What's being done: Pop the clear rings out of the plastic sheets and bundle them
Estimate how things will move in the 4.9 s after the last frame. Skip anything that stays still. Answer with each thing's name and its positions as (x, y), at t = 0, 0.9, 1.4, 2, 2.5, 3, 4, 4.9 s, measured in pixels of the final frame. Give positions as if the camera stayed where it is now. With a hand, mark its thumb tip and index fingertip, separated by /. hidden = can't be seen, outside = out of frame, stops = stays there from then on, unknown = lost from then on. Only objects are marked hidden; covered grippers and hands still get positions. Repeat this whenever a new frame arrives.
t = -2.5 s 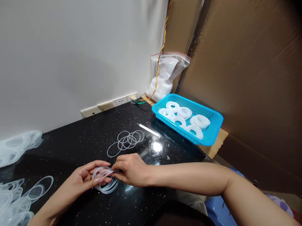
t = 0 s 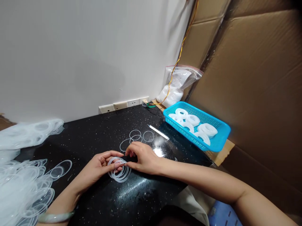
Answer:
bundle of clear rings: (119, 169) (98, 152) (95, 153) (88, 156) (89, 155) (93, 150) (89, 155) (75, 165)
small bunch of clear rings: hidden (110, 143) (111, 138) (113, 136) stops
left hand: (121, 163)/(124, 156) (101, 148)/(97, 142) (99, 147)/(96, 143) (93, 146)/(90, 143) (93, 147)/(93, 144) (101, 145)/(99, 144) (93, 146)/(93, 149) (85, 157)/(87, 157)
right hand: (127, 165)/(126, 157) (106, 139)/(106, 139) (111, 132)/(110, 132) (115, 127)/(116, 127) (120, 124)/(119, 124) (124, 121)/(123, 121) (128, 120)/(127, 120) (113, 123)/(112, 123)

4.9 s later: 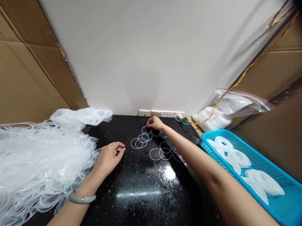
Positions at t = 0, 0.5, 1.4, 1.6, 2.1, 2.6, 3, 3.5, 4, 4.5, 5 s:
bundle of clear rings: (117, 151) (130, 168) (139, 166) (140, 167) (141, 166) (140, 166) (142, 167) (145, 169) stops
left hand: (125, 149)/(125, 149) (136, 160)/(139, 153) (134, 157)/(134, 154) (133, 156)/(134, 154) (135, 155)/(135, 150) (131, 156)/(130, 151) (129, 153)/(130, 151) (133, 156)/(134, 157) (133, 156)/(134, 157) (128, 150)/(127, 152) (130, 167)/(132, 165)
right hand: (148, 126)/(147, 126) (134, 170)/(131, 150) (146, 162)/(144, 162) (148, 163)/(146, 164) (151, 163)/(147, 163) (152, 163)/(148, 163) (157, 167)/(153, 168) (165, 169)/(160, 170) (168, 171)/(167, 171) (174, 163)/(172, 165) (176, 163)/(174, 165)

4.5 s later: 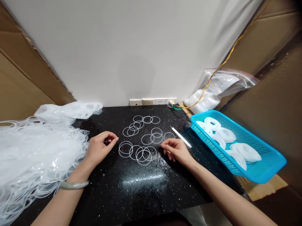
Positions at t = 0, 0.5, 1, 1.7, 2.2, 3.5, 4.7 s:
bundle of clear rings: (138, 153) (138, 153) (139, 153) (145, 156) (145, 155) (143, 144) (129, 129)
left hand: (118, 139)/(117, 140) (121, 153)/(123, 151) (118, 152)/(118, 154) (143, 152)/(144, 154) (144, 148)/(143, 150) (142, 137)/(146, 136) (130, 124)/(133, 125)
right hand: (162, 145)/(162, 148) (163, 145)/(163, 147) (163, 145)/(162, 147) (163, 145)/(162, 147) (164, 145)/(162, 147) (170, 141)/(169, 140) (155, 132)/(153, 130)

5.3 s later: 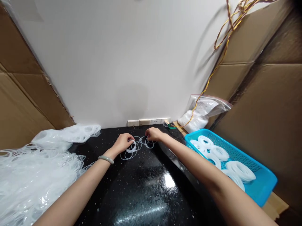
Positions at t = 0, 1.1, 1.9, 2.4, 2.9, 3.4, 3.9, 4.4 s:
bundle of clear rings: (131, 148) (121, 144) (123, 156) (125, 157) (136, 161) (141, 159) (146, 157) (149, 159)
small bunch of clear rings: (148, 142) (143, 144) (137, 145) (145, 152) hidden hidden hidden hidden
single clear ring: hidden hidden hidden hidden (141, 169) (141, 169) (145, 169) (142, 160)
left hand: (132, 141)/(134, 141) (123, 141)/(123, 141) (124, 152)/(125, 154) (125, 153)/(130, 150) (134, 155)/(137, 156) (142, 155)/(145, 148) (145, 173)/(146, 173) (141, 155)/(141, 155)
right hand: (149, 139)/(147, 137) (143, 139)/(141, 137) (141, 142)/(140, 141) (147, 146)/(143, 144) (138, 155)/(136, 151) (141, 159)/(140, 150) (148, 152)/(144, 145) (149, 155)/(146, 147)

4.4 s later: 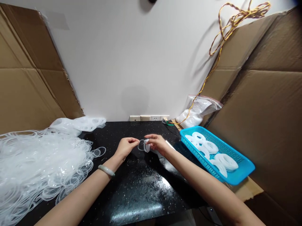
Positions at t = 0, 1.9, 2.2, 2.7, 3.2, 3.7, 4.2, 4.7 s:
bundle of clear rings: (147, 146) (205, 147) (206, 151) (204, 151) (203, 150) stops
single clear ring: (141, 145) hidden hidden hidden (195, 152) (193, 154) (192, 156) (192, 157)
left hand: (140, 141)/(140, 143) (145, 152)/(143, 154) (145, 153)/(143, 155) (127, 154)/(128, 155) unknown
right hand: (147, 143)/(145, 137) (205, 151)/(197, 140) (204, 153)/(197, 143) (192, 148)/(193, 151) (196, 148)/(197, 148) (199, 146)/(201, 144) (204, 149)/(202, 142) (201, 142)/(200, 140)

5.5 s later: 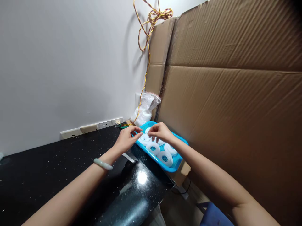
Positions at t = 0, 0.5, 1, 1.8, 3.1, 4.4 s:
left hand: (142, 134)/(142, 134) (121, 160)/(122, 163) (103, 197)/(105, 201) (103, 195)/(104, 201) outside outside
right hand: (146, 136)/(148, 137) (149, 139)/(151, 140) (150, 138)/(149, 137) (143, 136)/(138, 138) (48, 171)/(47, 176) outside

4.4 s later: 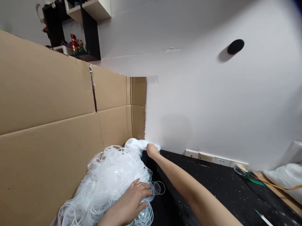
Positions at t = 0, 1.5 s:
translucent plastic sheet with holes: (142, 146) (237, 174)
left hand: (148, 208)/(156, 198) (212, 180)/(206, 175)
right hand: (148, 146)/(148, 146) (252, 134)/(249, 136)

